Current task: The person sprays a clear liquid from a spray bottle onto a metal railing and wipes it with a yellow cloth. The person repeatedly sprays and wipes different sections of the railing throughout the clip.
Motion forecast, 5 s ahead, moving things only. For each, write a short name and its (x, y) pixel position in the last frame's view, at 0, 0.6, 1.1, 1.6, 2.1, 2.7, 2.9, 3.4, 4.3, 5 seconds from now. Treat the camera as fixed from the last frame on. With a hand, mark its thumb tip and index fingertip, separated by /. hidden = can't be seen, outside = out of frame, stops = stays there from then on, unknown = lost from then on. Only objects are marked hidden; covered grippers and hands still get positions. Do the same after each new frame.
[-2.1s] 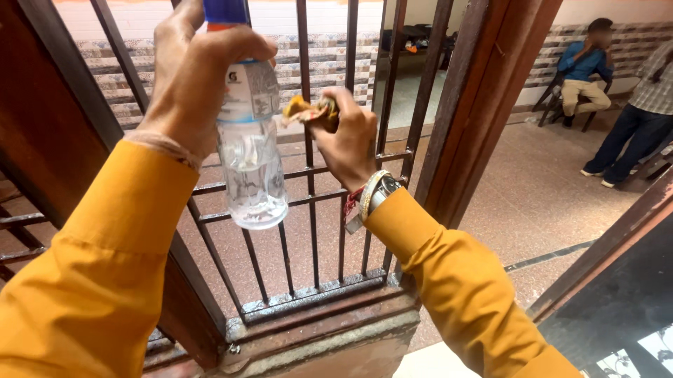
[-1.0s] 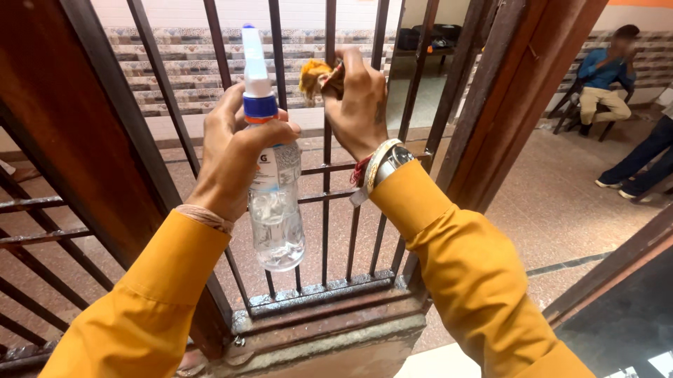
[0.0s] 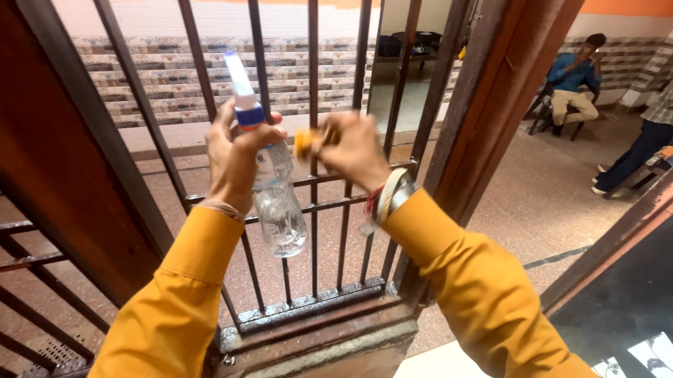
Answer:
clear plastic spray bottle: (267, 163) (276, 165) (275, 140) (277, 141) (279, 142) (279, 149) (280, 152) (281, 154) (288, 150) (288, 148)
yellow cloth: (313, 142) (312, 100) (315, 32) (318, 124) (313, 98) (309, 106) (321, 129) (306, 17) (313, 62) (310, 101)
left hand: (276, 129)/(258, 96) (288, 124)/(266, 106) (284, 95)/(259, 77) (286, 97)/(258, 75) (295, 114)/(246, 71) (295, 130)/(245, 71) (294, 130)/(247, 71) (301, 134)/(256, 74) (304, 130)/(267, 72) (304, 114)/(268, 72)
right hand: (316, 138)/(321, 132) (318, 99)/(318, 87) (315, 22)/outside (319, 119)/(325, 109) (314, 98)/(321, 86) (309, 108)/(314, 98) (323, 128)/(320, 129) outside (300, 66)/(307, 52) (309, 111)/(313, 104)

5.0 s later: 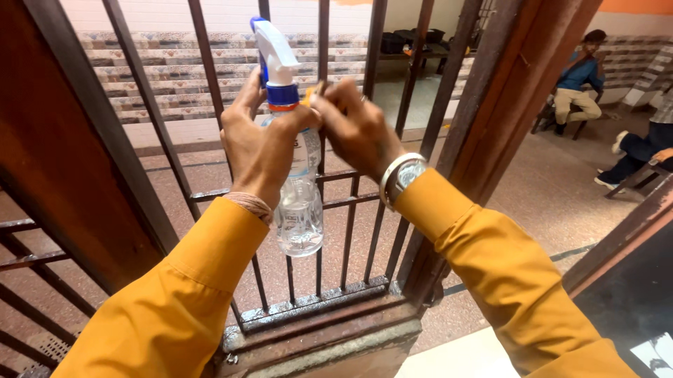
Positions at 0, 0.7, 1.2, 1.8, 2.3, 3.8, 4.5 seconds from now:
clear plastic spray bottle: (292, 147) (294, 147) (296, 146) (295, 147) (295, 147) (287, 153) (278, 157)
yellow cloth: (314, 98) (320, 75) (325, 94) (326, 99) (327, 159) (321, 138) outside
left hand: (309, 111)/(272, 66) (311, 116)/(273, 67) (312, 113)/(274, 69) (312, 115)/(266, 64) (313, 117)/(267, 65) (304, 121)/(260, 68) (301, 134)/(248, 72)
right hand: (314, 108)/(318, 101) (318, 76)/(321, 71) (321, 109)/(325, 88) (317, 116)/(319, 102) (322, 172)/(330, 166) (321, 137)/(325, 135) outside

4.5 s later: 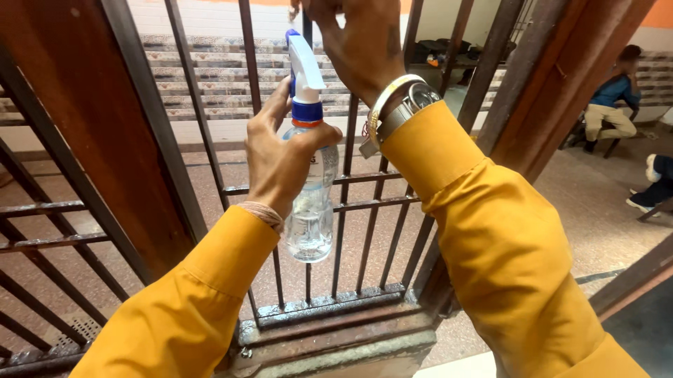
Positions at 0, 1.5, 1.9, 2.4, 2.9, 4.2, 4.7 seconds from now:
clear plastic spray bottle: (309, 158) (275, 158) (267, 148) (263, 148) (261, 148) (247, 138) (250, 142)
yellow cloth: (299, 6) hidden (295, 36) (298, 148) (301, 101) (296, 84) (299, 129)
left hand: (333, 136)/(284, 76) (294, 138)/(242, 79) (285, 133)/(232, 68) (280, 126)/(226, 65) (276, 128)/(235, 64) (266, 126)/(219, 56) (270, 122)/(223, 55)
right hand: outside/(305, 5) (300, 162)/(299, 158) (287, 55)/(288, 42) (306, 156)/(292, 156) (293, 127)/(291, 121) (292, 105)/(284, 98) (303, 149)/(290, 147)

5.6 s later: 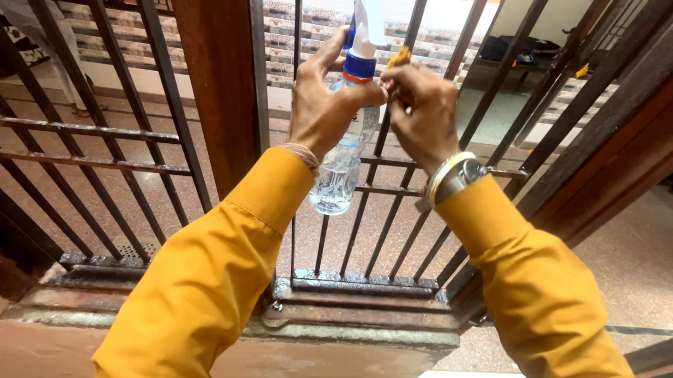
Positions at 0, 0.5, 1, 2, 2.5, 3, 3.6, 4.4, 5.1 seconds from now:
yellow cloth: (397, 67) (425, 22) (379, 135) (397, 69) (410, 34) (375, 131) outside (414, 79) outside
right hand: (391, 90)/(384, 84) (408, 52)/(401, 33) (377, 148)/(370, 144) (389, 91)/(382, 87) (397, 65)/(390, 54) (378, 140)/(374, 143) (406, 11)/(397, 7) (394, 102)/(396, 93) outside

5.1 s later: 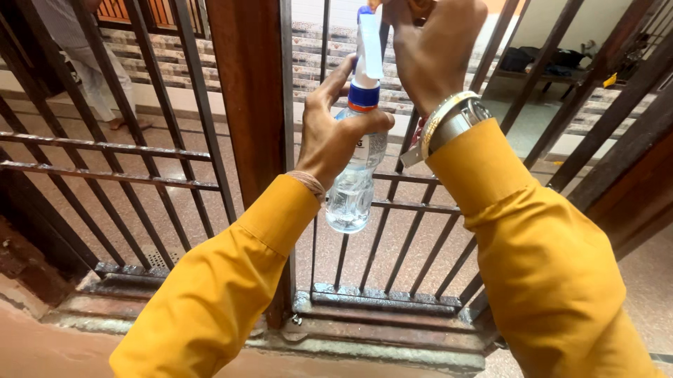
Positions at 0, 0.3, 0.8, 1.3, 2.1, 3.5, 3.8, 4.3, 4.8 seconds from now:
clear plastic spray bottle: (357, 129) (355, 129) (345, 126) (342, 126) (356, 101) (336, 107) (336, 108) (335, 113) (336, 129)
yellow cloth: (405, 7) (399, 26) (386, 36) (375, 45) hidden (376, 28) (369, 116) (369, 150) (383, 163)
left hand: (383, 124)/(347, 55) (382, 118)/(345, 45) (370, 112)/(339, 39) (368, 109)/(348, 38) (385, 68)/(374, 47) (363, 79)/(352, 19) (363, 80)/(358, 38) (361, 86)/(350, 47) (362, 108)/(353, 59)
right hand: outside/(398, 3) (384, 23)/(384, 12) (374, 150)/(374, 154) (347, 69)/(370, 49) (344, 122)/(357, 112) (363, 47)/(381, 30) (365, 125)/(373, 118) (380, 153)/(374, 132) (397, 148)/(394, 150)

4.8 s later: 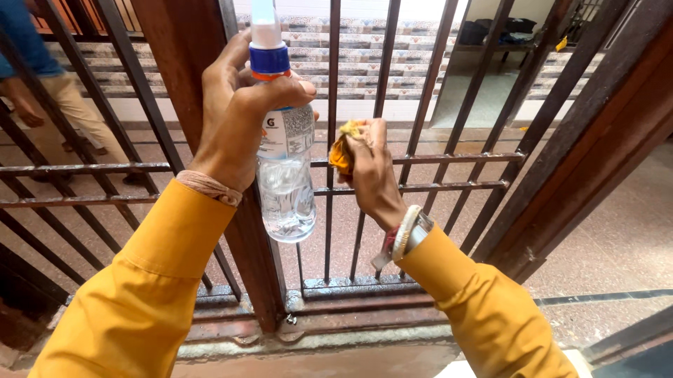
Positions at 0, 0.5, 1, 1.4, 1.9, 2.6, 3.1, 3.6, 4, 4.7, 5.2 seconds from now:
clear plastic spray bottle: (282, 119) (310, 142) (318, 140) (368, 148) (385, 164) (404, 135) (402, 150) (408, 156) (401, 161) (395, 167) (396, 172)
yellow cloth: (345, 149) (349, 127) (349, 135) (350, 141) (351, 149) (297, 167) (309, 204) (300, 184) (303, 174) (301, 167) (301, 176)
left hand: (304, 92)/(290, 39) (331, 125)/(310, 59) (345, 124)/(295, 52) (380, 151)/(328, 73) (355, 178)/(355, 132) (295, 169)/(289, 159) (305, 206)/(301, 205) (293, 185)/(290, 188) (299, 175)/(300, 171) (307, 153)/(308, 163) (309, 156)/(305, 174)
right hand: (357, 132)/(355, 135) (339, 136)/(330, 137) (316, 226)/(318, 139) (318, 208)/(342, 145) (344, 232)/(355, 161) (350, 197)/(376, 122) (349, 196)/(386, 128) (355, 207)/(396, 133) (346, 214)/(390, 137) (342, 218)/(382, 149) (344, 223)/(379, 158)

